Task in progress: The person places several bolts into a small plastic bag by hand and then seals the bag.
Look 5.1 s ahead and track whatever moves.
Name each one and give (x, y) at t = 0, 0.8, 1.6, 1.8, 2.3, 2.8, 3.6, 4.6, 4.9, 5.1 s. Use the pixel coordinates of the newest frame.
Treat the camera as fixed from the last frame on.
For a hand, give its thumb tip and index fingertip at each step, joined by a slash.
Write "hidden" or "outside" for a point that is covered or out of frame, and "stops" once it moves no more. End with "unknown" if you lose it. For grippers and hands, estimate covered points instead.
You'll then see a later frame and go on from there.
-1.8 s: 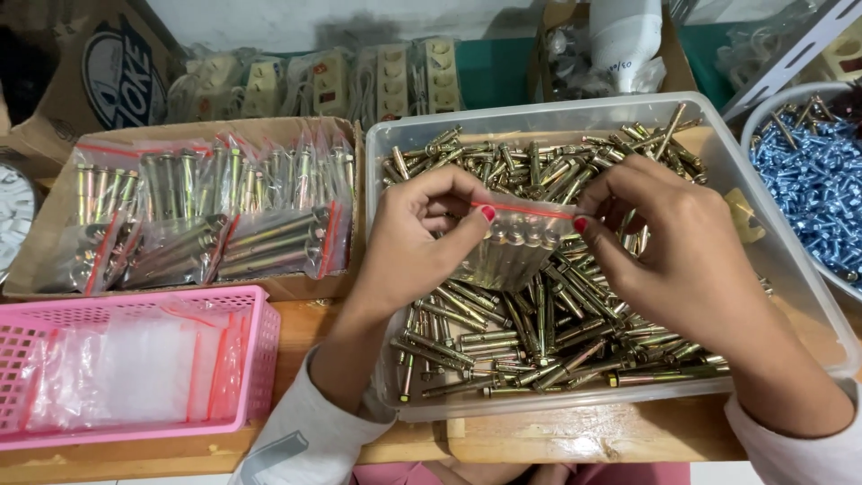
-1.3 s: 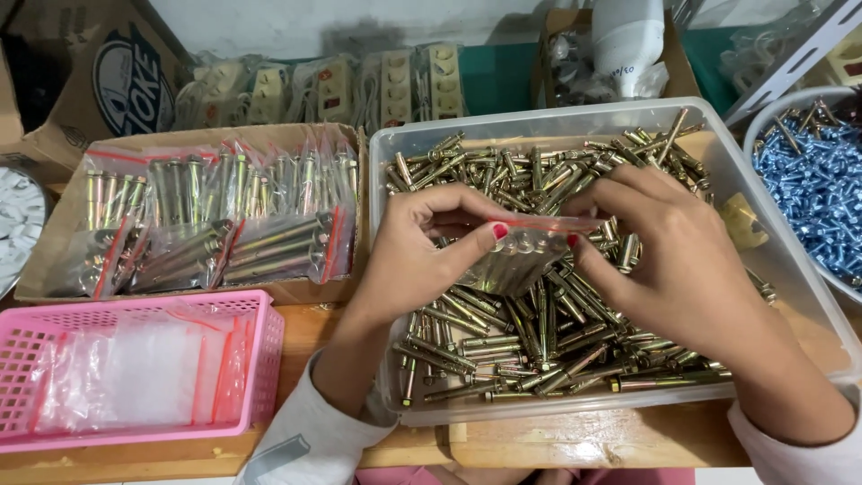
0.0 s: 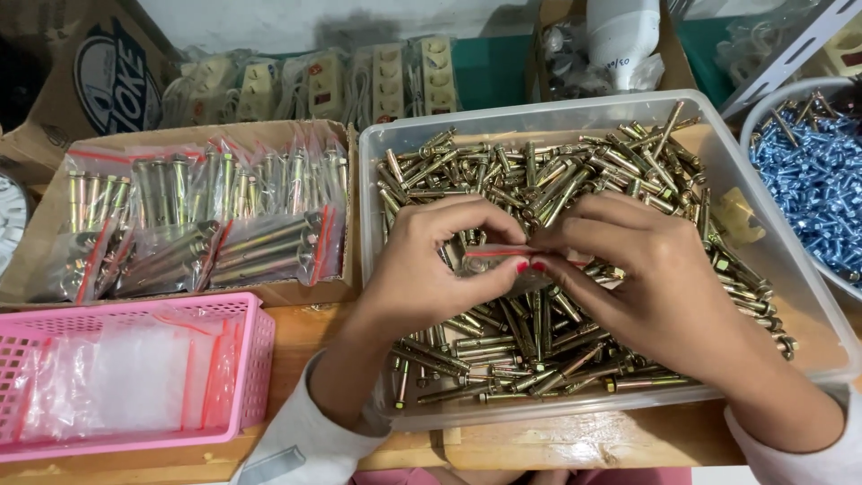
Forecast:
left hand: (519, 262)/(524, 246) (507, 247)/(517, 236) (516, 251)/(526, 244) (519, 253)/(526, 245) (525, 263)/(533, 252) (524, 263)/(534, 254) (507, 249)/(509, 245) (495, 238)/(500, 236) (508, 251)/(506, 251) (506, 248)/(508, 249)
right hand: (541, 265)/(530, 246) (562, 252)/(555, 247) (568, 265)/(573, 268) (563, 261)/(567, 266) (551, 273)/(553, 265) (551, 272)/(554, 266) (565, 252)/(557, 241) (562, 253)/(556, 238) (558, 262)/(554, 247) (556, 260)/(553, 247)

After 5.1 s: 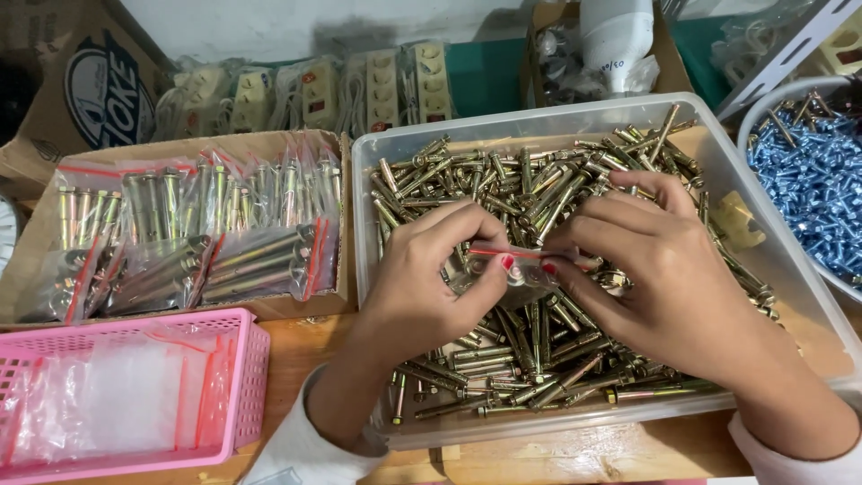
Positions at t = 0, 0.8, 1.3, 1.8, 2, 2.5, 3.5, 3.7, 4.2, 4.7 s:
filled zip bag of bolts: (519, 276) (517, 280) (523, 281) (524, 280) (522, 279) (521, 265) (285, 273) (90, 238) (18, 168) (93, 194)
left hand: (499, 262)/(501, 263) (525, 269)/(517, 271) (523, 272)/(524, 269) (521, 264)/(523, 268) (514, 259)/(511, 264) (510, 234)/(505, 209) (225, 343)/(244, 279) (25, 307)/(34, 244) outside (49, 239)/(50, 224)
right hand: (551, 272)/(547, 260) (543, 277)/(541, 269) (542, 279)/(545, 265) (552, 270)/(561, 256) (551, 271)/(599, 273) (545, 282)/(524, 256) (289, 275)/(283, 261) (86, 229)/(68, 201) (28, 155)/(25, 142) (127, 167)/(150, 170)

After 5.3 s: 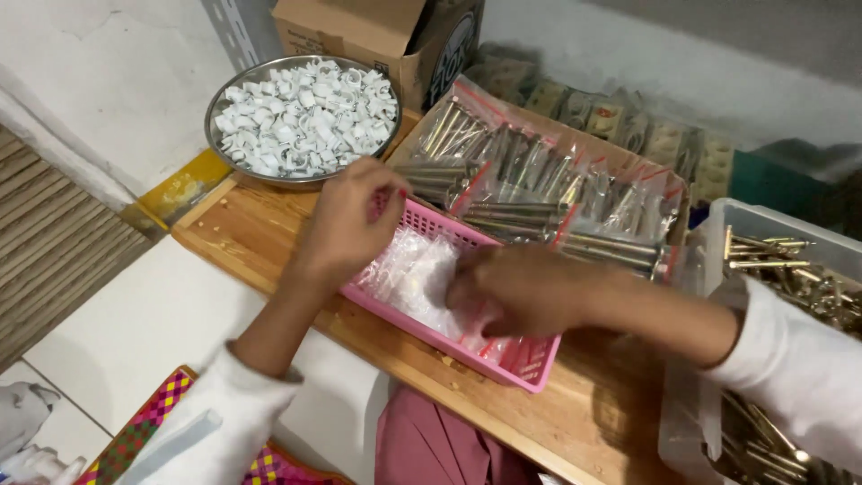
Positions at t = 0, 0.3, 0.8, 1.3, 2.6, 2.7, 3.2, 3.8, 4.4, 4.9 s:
clear zip bag with red strip: hidden (451, 301) (484, 320) outside outside outside outside outside outside outside
left hand: (400, 200)/(409, 197) (392, 306)/(416, 304) (443, 356)/(461, 317) outside outside outside outside outside outside outside
right hand: (490, 335)/(470, 319) (511, 330)/(481, 318) (513, 298)/(507, 298) outside outside outside outside outside outside/(830, 468) outside

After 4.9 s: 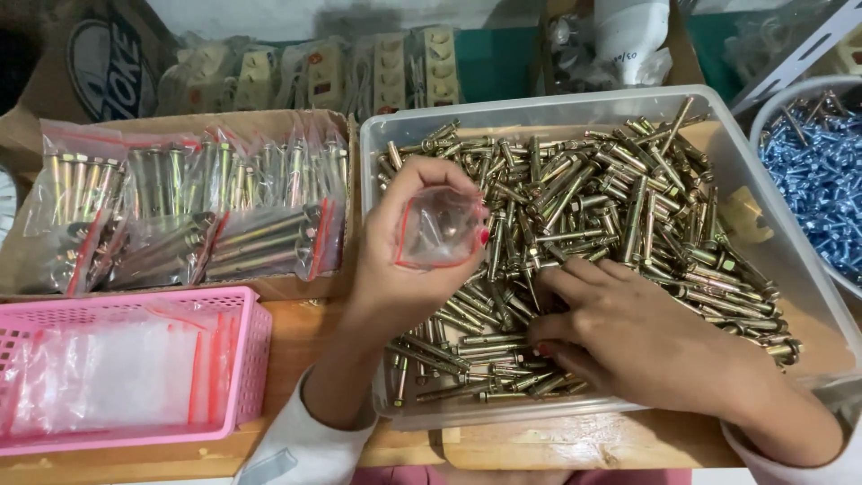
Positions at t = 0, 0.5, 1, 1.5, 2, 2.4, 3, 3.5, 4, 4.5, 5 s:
clear zip bag with red strip: (440, 232) (430, 229) (432, 217) (467, 242) (472, 248) (470, 245) (485, 264) (498, 299) (493, 322) (529, 271) (529, 263)
gold anchor bolt: hidden hidden hidden (568, 302) (546, 328) stops
gold anchor bolt: hidden hidden hidden hidden hidden hidden (594, 279) (535, 298) (499, 282) (461, 265) (467, 272)
left hand: (484, 247)/(471, 195) (452, 211)/(456, 159) (477, 222)/(465, 169) (503, 260)/(512, 214) (508, 263)/(520, 223) (508, 260)/(517, 223) (520, 294)/(528, 250) (534, 335)/(537, 301) (530, 347)/(551, 278) (521, 306)/(498, 292) (526, 311)/(494, 286)
right hand: (548, 359)/(532, 344) (567, 299)/(577, 290) (571, 305)/(521, 249) (611, 288)/(573, 284) (573, 302)/(573, 274) (643, 266)/(581, 236) (631, 273)/(615, 256) (552, 312)/(571, 270) (579, 295)/(549, 298) (652, 271)/(622, 277) (600, 297)/(562, 283)

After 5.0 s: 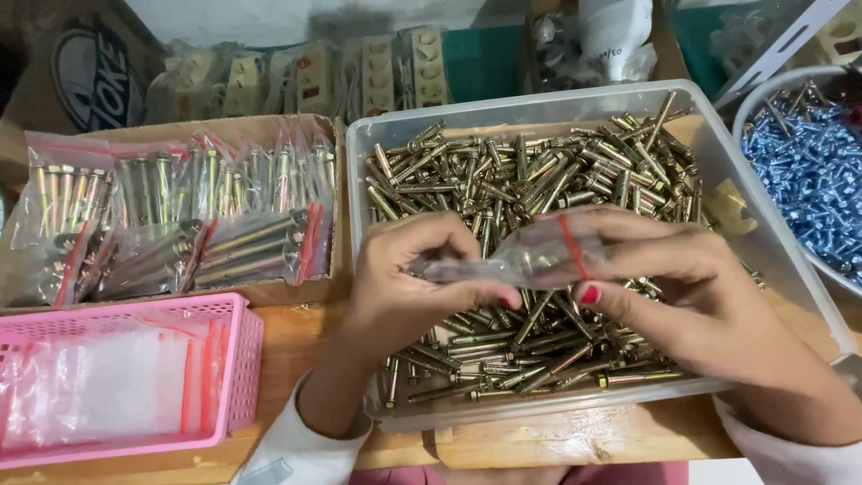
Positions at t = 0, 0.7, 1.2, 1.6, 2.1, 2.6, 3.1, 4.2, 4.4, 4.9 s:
clear zip bag with red strip: (512, 259) (507, 216) (470, 191) (470, 194) (468, 191) (496, 233) (489, 233) (494, 241) (455, 196) (438, 177)
gold anchor bolt: (451, 269) (476, 271) (453, 248) (454, 247) (452, 247) (469, 274) (476, 282) (460, 282) (442, 248) (431, 236)
gold anchor bolt: hidden hidden hidden hidden (669, 162) (554, 241) (500, 259) (460, 268) (436, 235) (424, 223)
left hand: (510, 307)/(478, 283) (459, 231)/(497, 181) (418, 192)/(472, 159) (420, 189)/(478, 165) (413, 189)/(476, 173) (444, 216)/(510, 208) (437, 216)/(512, 212) (426, 213)/(496, 215) (393, 182)/(464, 164) (373, 165)/(457, 156)
right hand: (582, 291)/(544, 278) (597, 234)/(564, 189) (604, 298)/(496, 255) (636, 293)/(519, 255) (705, 157)/(701, 142) (598, 240)/(595, 202) (577, 263)/(564, 229) (588, 278)/(579, 273) (614, 233)/(582, 174) (607, 306)/(521, 272)

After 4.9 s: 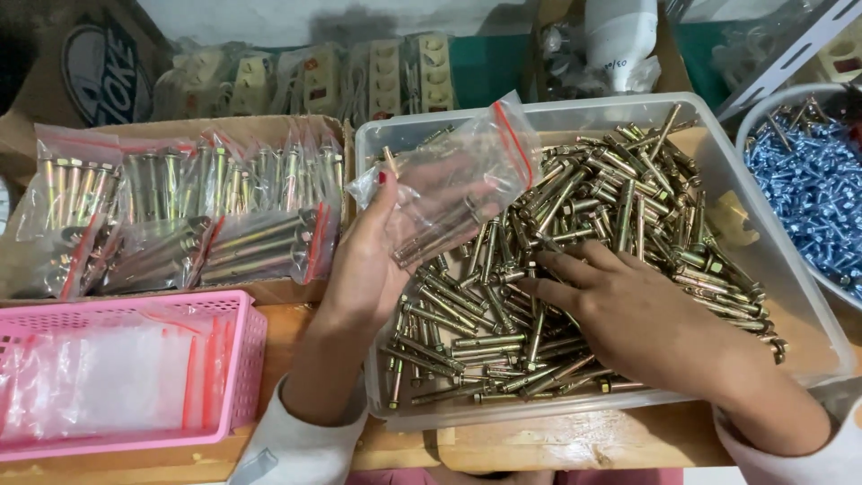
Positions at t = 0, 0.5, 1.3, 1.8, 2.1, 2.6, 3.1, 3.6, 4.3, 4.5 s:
clear zip bag with red strip: (448, 182) (462, 195) (497, 253) (499, 253) (485, 251) (445, 190) (436, 178) (460, 206) (481, 236) (496, 251)
gold anchor bolt: (536, 331) (536, 331) (536, 331) (536, 331) (536, 331) (536, 331) (543, 319) (728, 216) (612, 233) (551, 244)
gold anchor bolt: (440, 240) (448, 251) (464, 291) (467, 296) (456, 290) (436, 247) (432, 241) (447, 259) (455, 276) (462, 287)
gold anchor bolt: (434, 228) (443, 240) (463, 278) (467, 284) (454, 279) (433, 235) (428, 228) (443, 247) (455, 264) (464, 275)
gold anchor bolt: hidden (629, 185) (541, 251) (522, 259) (487, 258) (430, 221) (424, 215) (439, 233) (456, 250) (465, 261)
left hand: (385, 169)/(468, 162) (397, 178)/(478, 173) (439, 216)/(514, 208) (490, 279)/(519, 233) (483, 261)/(508, 232) (434, 198)/(456, 165) (412, 181)/(448, 163) (438, 195)/(481, 190) (468, 227)/(504, 222) (476, 237)/(515, 236)
right hand: (609, 313)/(525, 278) (682, 174)/(671, 167) (598, 269)/(581, 229) (589, 275)/(588, 243) (574, 302)/(536, 257) (577, 253)/(575, 176) (562, 329)/(542, 312) (731, 193)/(698, 211) (621, 243)/(627, 224) (617, 265)/(589, 232)

